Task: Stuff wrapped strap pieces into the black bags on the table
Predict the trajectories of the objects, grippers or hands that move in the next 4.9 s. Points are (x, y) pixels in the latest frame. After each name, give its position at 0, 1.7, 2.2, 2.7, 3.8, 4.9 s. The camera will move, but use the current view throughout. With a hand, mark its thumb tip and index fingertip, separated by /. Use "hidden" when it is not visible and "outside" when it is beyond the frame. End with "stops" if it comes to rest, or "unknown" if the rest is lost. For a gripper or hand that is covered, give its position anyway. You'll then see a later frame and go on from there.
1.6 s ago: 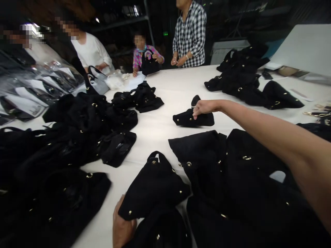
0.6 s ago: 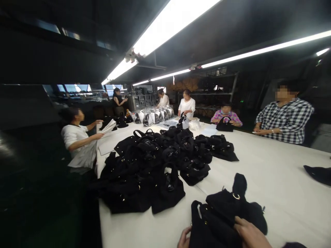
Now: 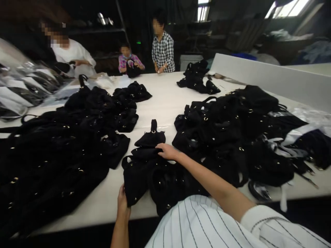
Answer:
black bag with gold rings: (151, 140) (159, 134) stops
black bag with gold rings: (137, 178) hidden (170, 153) stops
black bag with gold rings: (168, 186) hidden (157, 175) (157, 181) (170, 186) (160, 181)
plastic-wrapped coiled strap: (259, 191) (259, 191) (261, 191) (276, 191) (208, 177) (220, 183)
right hand: (161, 154)/(156, 150) (280, 209)/(270, 199) (269, 191)/(266, 189) (284, 182)/(275, 176) (213, 173)/(211, 175) (225, 179)/(214, 173)

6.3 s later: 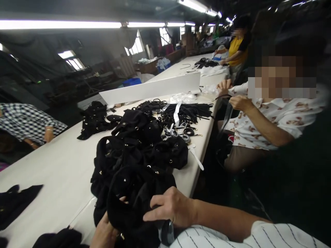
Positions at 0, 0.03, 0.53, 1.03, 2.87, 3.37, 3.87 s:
black bag with gold rings: (137, 203) (135, 203) (146, 204) (143, 205) (156, 207) (150, 191) (143, 194)
plastic-wrapped coiled strap: (167, 233) (166, 234) (164, 239) (166, 233) hidden hidden hidden
left hand: (124, 204)/(125, 199) (126, 202)/(127, 198) (138, 207)/(140, 198) (127, 200)/(128, 195) (164, 203)/(167, 189) (162, 197)/(165, 181) (126, 191)/(124, 181)
right hand: (152, 226)/(144, 220) (151, 227)/(143, 221) (150, 225)/(141, 231) (160, 213)/(147, 217) (169, 207)/(169, 208) unknown

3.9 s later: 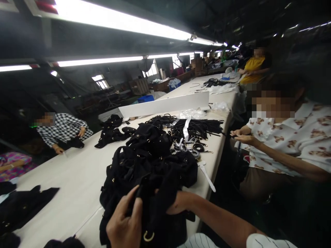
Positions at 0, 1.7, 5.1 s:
black bag with gold rings: (153, 207) outside outside
black bag with gold rings: hidden (164, 213) (152, 238)
left hand: (140, 197)/(139, 187) outside (142, 224)/(136, 207)
right hand: (149, 207)/(148, 209) (151, 154)/(156, 144) (179, 167)/(175, 162)

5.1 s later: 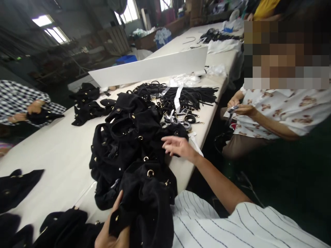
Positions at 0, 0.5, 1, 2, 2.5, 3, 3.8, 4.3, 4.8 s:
black bag with gold rings: (62, 224) (62, 224) (62, 224) (62, 224) (62, 224) (62, 224) (62, 224) (62, 224) (55, 240)
black bag with gold rings: (146, 205) (146, 202) (147, 198) (148, 206) (147, 210) (131, 220) (45, 185) (66, 173) (66, 173)
plastic-wrapped coiled strap: (186, 127) (184, 123) (186, 118) (141, 205) hidden hidden hidden hidden hidden
right hand: (169, 145)/(166, 139) (182, 127)/(183, 126) (190, 118)/(185, 120) (152, 210)/(145, 206) unknown

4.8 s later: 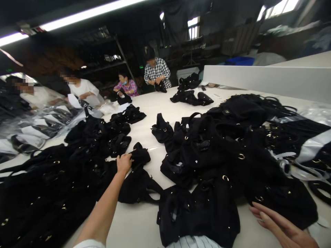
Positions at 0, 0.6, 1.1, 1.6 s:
black bag with gold rings: (137, 158) (166, 169) (234, 215) (233, 214)
left hand: (133, 159)/(133, 157) (152, 228)/(163, 221) outside/(223, 223) (240, 229)/(233, 209)
right hand: (261, 215)/(254, 206) (259, 234)/(221, 201) outside/(270, 220) (261, 234)/(268, 201)

